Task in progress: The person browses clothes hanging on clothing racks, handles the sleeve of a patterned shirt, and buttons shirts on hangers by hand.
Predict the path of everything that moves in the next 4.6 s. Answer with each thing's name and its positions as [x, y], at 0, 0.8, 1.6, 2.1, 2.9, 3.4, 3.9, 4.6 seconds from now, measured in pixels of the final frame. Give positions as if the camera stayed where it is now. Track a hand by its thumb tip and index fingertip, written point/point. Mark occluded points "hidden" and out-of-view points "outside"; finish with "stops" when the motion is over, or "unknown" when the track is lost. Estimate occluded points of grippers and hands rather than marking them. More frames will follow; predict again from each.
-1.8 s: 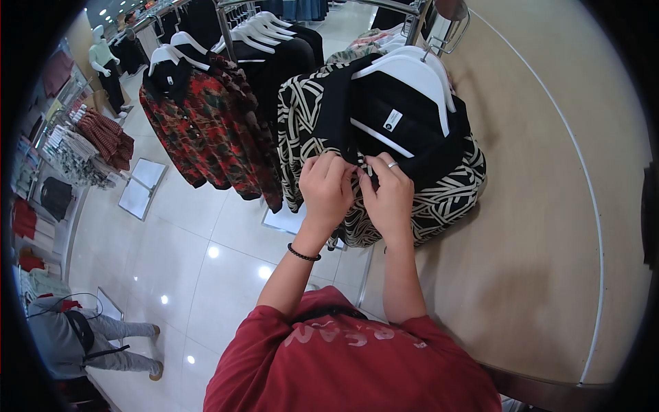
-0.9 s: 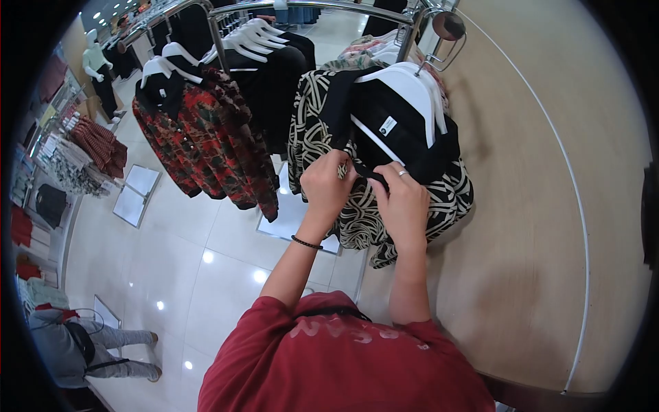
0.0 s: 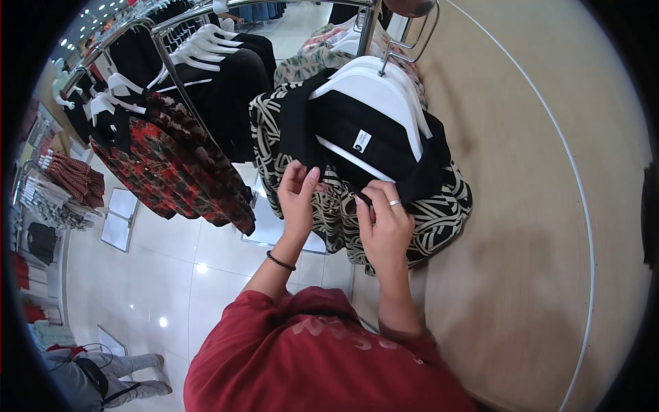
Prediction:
black and cream patterned shirt: [355, 177] [352, 179] [350, 189] [350, 193] [348, 193] [342, 195] [341, 199] [344, 192]
left hand: [316, 169]/[311, 168] [339, 187]/[332, 190] [313, 194]/[308, 189] [324, 206]/[322, 198] [338, 218]/[334, 197] [353, 225]/[348, 200] [345, 222]/[333, 209] [336, 211]/[322, 200]
right hand: [358, 201]/[364, 194] [361, 221]/[368, 209] [352, 229]/[361, 219] [346, 214]/[352, 206] [350, 203]/[357, 197] [358, 198]/[360, 195] [352, 208]/[352, 207] [347, 215]/[348, 207]

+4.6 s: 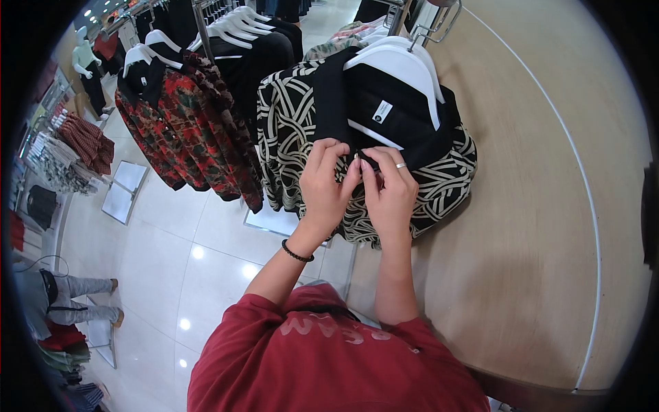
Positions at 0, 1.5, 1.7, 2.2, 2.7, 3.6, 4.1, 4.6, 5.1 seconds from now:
black and cream patterned shirt: [364, 147] [358, 152] [358, 153] [360, 153] [364, 151] [354, 163] stops
left hand: [355, 162]/[344, 149] [362, 158]/[363, 150] [364, 158]/[363, 149] [367, 159]/[362, 145] [369, 163]/[362, 150] [207, 179]/[202, 168] [163, 185]/[162, 183] [142, 154]/[141, 151] [138, 128]/[138, 125]
right hand: [366, 162]/[367, 155] [376, 164]/[380, 156] [377, 164]/[380, 156] [378, 165]/[377, 154] [379, 166]/[376, 154] [273, 223]/[262, 214] [200, 204]/[189, 197] [177, 172]/[169, 166] [185, 150]/[181, 145]

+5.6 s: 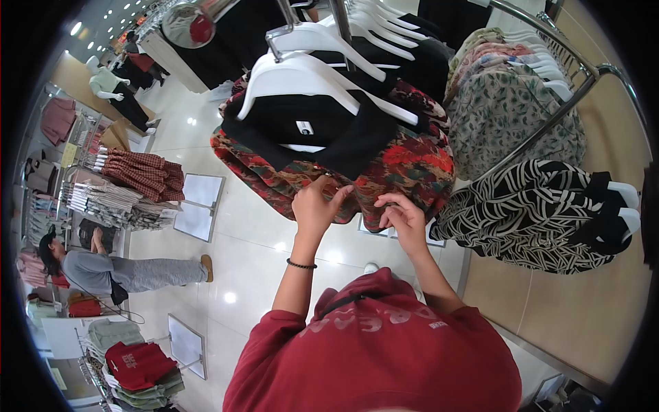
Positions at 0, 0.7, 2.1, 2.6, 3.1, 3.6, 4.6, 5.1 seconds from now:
left hand: [349, 188]/[333, 186] [316, 181]/[309, 186] [293, 182]/[291, 188] [321, 177]/[308, 179] [310, 176]/[304, 178] [314, 198]/[313, 203] [319, 193]/[297, 210] [313, 198]/[309, 199]
right hand: [387, 210]/[379, 199] [367, 230]/[356, 213] [320, 179]/[319, 167] [326, 184]/[331, 175] [330, 182]/[335, 172] [330, 202]/[324, 181] [327, 194]/[330, 185] [325, 194]/[328, 186]

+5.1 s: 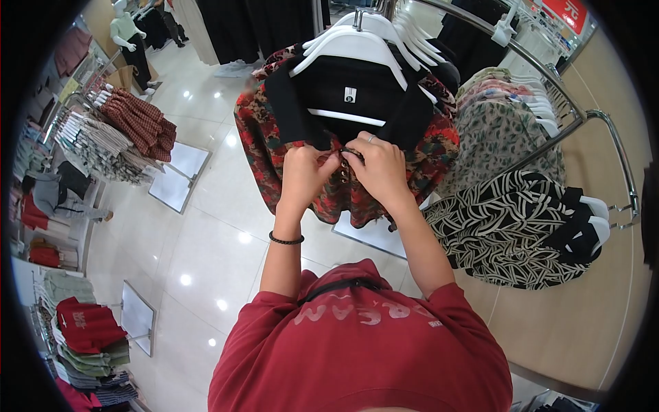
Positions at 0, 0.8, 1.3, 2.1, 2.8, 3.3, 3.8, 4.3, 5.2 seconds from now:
left hand: [335, 155]/[328, 157] [330, 147]/[332, 154] [311, 145]/[307, 154] [341, 161]/[334, 165] [339, 164]/[331, 168] [332, 162]/[325, 166] [335, 164]/[323, 170] [339, 174]/[331, 176] [335, 177]/[334, 173]
right hand: [347, 152]/[351, 148] [356, 152]/[353, 144] [349, 160]/[350, 156] [348, 164]/[351, 161] [354, 161]/[351, 156] [361, 172]/[358, 163] [349, 173]/[351, 170] stops

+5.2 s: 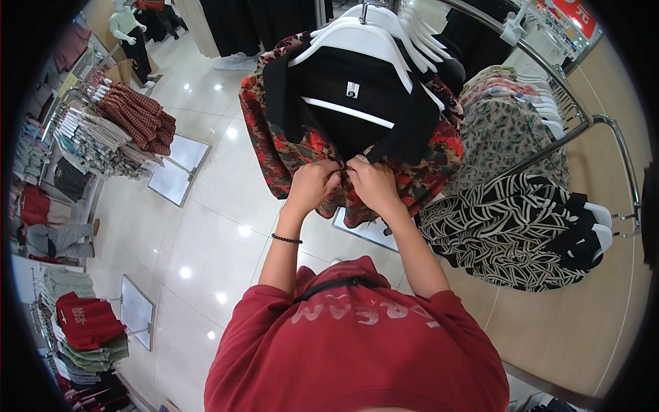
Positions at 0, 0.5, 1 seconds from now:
right hand: [351, 171]/[352, 168] [353, 171]/[354, 168] [347, 186]/[346, 171]

